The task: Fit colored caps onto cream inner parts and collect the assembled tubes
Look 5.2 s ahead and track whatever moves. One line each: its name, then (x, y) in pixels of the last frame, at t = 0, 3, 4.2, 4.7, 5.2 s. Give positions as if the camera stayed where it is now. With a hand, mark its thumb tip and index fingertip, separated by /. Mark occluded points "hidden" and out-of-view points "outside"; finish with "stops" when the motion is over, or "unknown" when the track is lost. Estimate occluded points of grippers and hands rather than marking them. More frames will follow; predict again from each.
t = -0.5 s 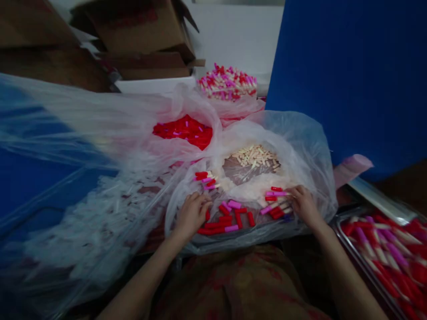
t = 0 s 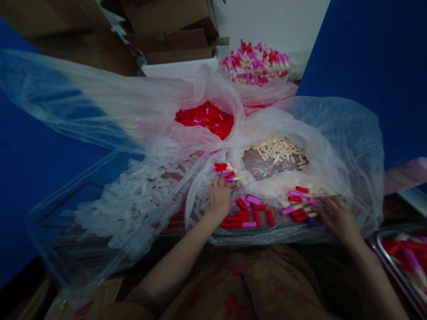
pink tube with cream tip: hidden (242, 202) (231, 193) (244, 197) (257, 201)
right hand: (315, 207)/(314, 200) (254, 197)/(249, 196) (242, 201)/(234, 196) unknown

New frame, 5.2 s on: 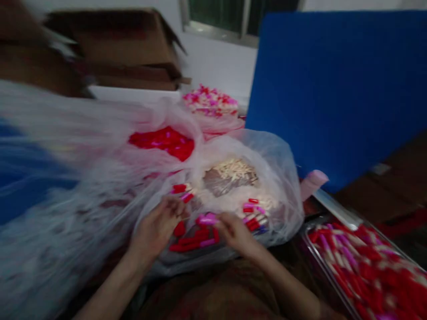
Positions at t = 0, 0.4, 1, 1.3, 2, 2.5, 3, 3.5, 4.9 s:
pink tube with cream tip: (208, 220) (263, 209) hidden hidden hidden hidden hidden hidden hidden
red tube with cream tip: (189, 197) (189, 197) (189, 216) (185, 226) (175, 231) (174, 229) (176, 231) (178, 234) (191, 240)
clear plastic cap: hidden hidden hidden hidden hidden (191, 212) (192, 219) (186, 231) hidden
left hand: (178, 196)/(183, 204) (181, 213)/(183, 212) (185, 221)/(184, 221) (185, 237)/(189, 236) (176, 237)/(178, 240) (175, 233)/(176, 241) (177, 235)/(174, 246) (180, 234)/(177, 245) (182, 250)/(192, 246)
right hand: (222, 225)/(217, 222) (268, 211)/(265, 207) (212, 216)/(206, 207) (201, 232)/(190, 230) (195, 209)/(191, 208) (191, 209)/(192, 209) (197, 217)/(195, 217) (189, 231)/(179, 235) (188, 235)/(203, 245)

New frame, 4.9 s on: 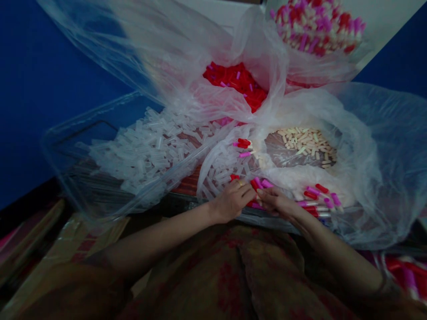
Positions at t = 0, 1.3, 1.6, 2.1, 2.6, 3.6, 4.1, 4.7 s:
pink tube with cream tip: (246, 154) (238, 168) (242, 171) (251, 180) (260, 187) hidden hidden hidden
red tube with cream tip: (244, 146) (244, 146) (244, 146) (244, 146) (244, 146) (251, 147) (248, 175) (247, 178)
clear plastic cap: hidden (257, 163) (262, 166) (257, 179) hidden hidden hidden hidden
left hand: (243, 198)/(252, 198) (232, 172)/(236, 169) (236, 174)/(240, 173) (240, 183)/(246, 184) (246, 188)/(256, 186) (246, 148)/(245, 146) (247, 176)/(246, 181) (242, 182)/(243, 188)
right hand: (256, 189)/(263, 203) (255, 167)/(252, 162) (267, 168)/(264, 165) (258, 181)/(254, 182) (260, 186)/(263, 198) (291, 174)/(288, 171) (257, 178)/(251, 177) (260, 175)/(252, 176)

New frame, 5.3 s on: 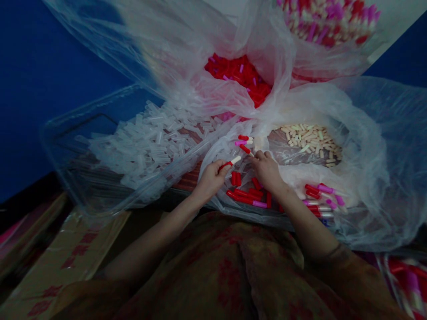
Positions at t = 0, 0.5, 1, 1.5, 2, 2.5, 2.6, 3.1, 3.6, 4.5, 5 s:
red tube with cream tip: (231, 163) (241, 171) (254, 179) (255, 174) (259, 179) (255, 174) (255, 172) (257, 178) (282, 180) hidden hidden
clear plastic cap: hidden (252, 165) (258, 180) (259, 182) (261, 184) (257, 178) (257, 175) (260, 184) hidden hidden hidden
left hand: (230, 166)/(232, 171) (239, 175)/(240, 182) (240, 181)/(248, 181) (233, 139)/(245, 152) (238, 124)/(248, 153) (238, 126)/(246, 149) (233, 126)/(243, 147) (233, 124)/(243, 149) (266, 134)/(276, 162) (248, 154)/(250, 153) (250, 151)/(250, 150)
right hand: (254, 163)/(248, 161) (256, 170)/(247, 166) (254, 179)/(253, 186) (265, 181)/(258, 174) (261, 183)/(260, 196) (258, 184)/(256, 187) (260, 179)/(257, 182) (258, 175)/(254, 190) (271, 182)/(270, 193) (337, 201)/(332, 191) (330, 197)/(330, 188)

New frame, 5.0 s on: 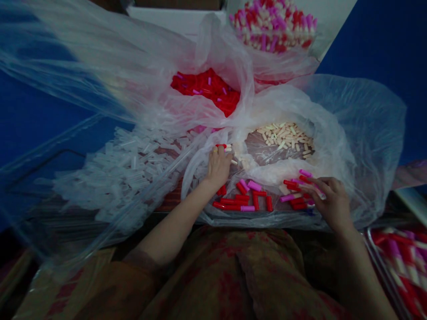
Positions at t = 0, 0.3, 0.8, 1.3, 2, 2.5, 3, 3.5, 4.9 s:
red tube with cream tip: (232, 160) (246, 182) (243, 193) (215, 186) (215, 190) (231, 195) (307, 172) (311, 179) hidden
left hand: (229, 159)/(230, 158) (243, 184)/(245, 182) (233, 201)/(240, 199) (213, 191)/(213, 195) (215, 192)/(216, 199) (212, 201)/(225, 194) (221, 174)/(220, 166) (214, 173)/(212, 166) (222, 164)/(220, 163)
right hand: (310, 189)/(308, 180) (268, 186)/(263, 180) (246, 194)/(242, 196) (234, 180)/(225, 181) (227, 190)/(215, 189) (222, 193)/(236, 203) (315, 177)/(311, 172) (318, 184)/(315, 181) (253, 184)/(252, 179)

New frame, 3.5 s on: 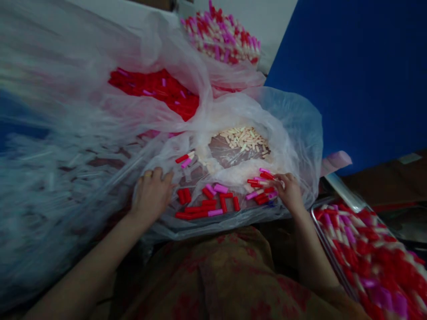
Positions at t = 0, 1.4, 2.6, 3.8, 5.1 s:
pink tube with cream tip: (187, 163) (187, 169) (168, 202) (190, 202) hidden
red tube with cream tip: (185, 157) (185, 157) (185, 157) (185, 157) (195, 188)
left hand: (173, 184)/(171, 176) (183, 173)/(180, 173) (167, 208)/(176, 211) (183, 207)/(193, 204) (193, 191)/(195, 190)
right hand: (274, 181)/(273, 178) (218, 190)/(217, 184) (191, 186)/(189, 178) (196, 199)/(200, 205) (208, 188)/(199, 186)

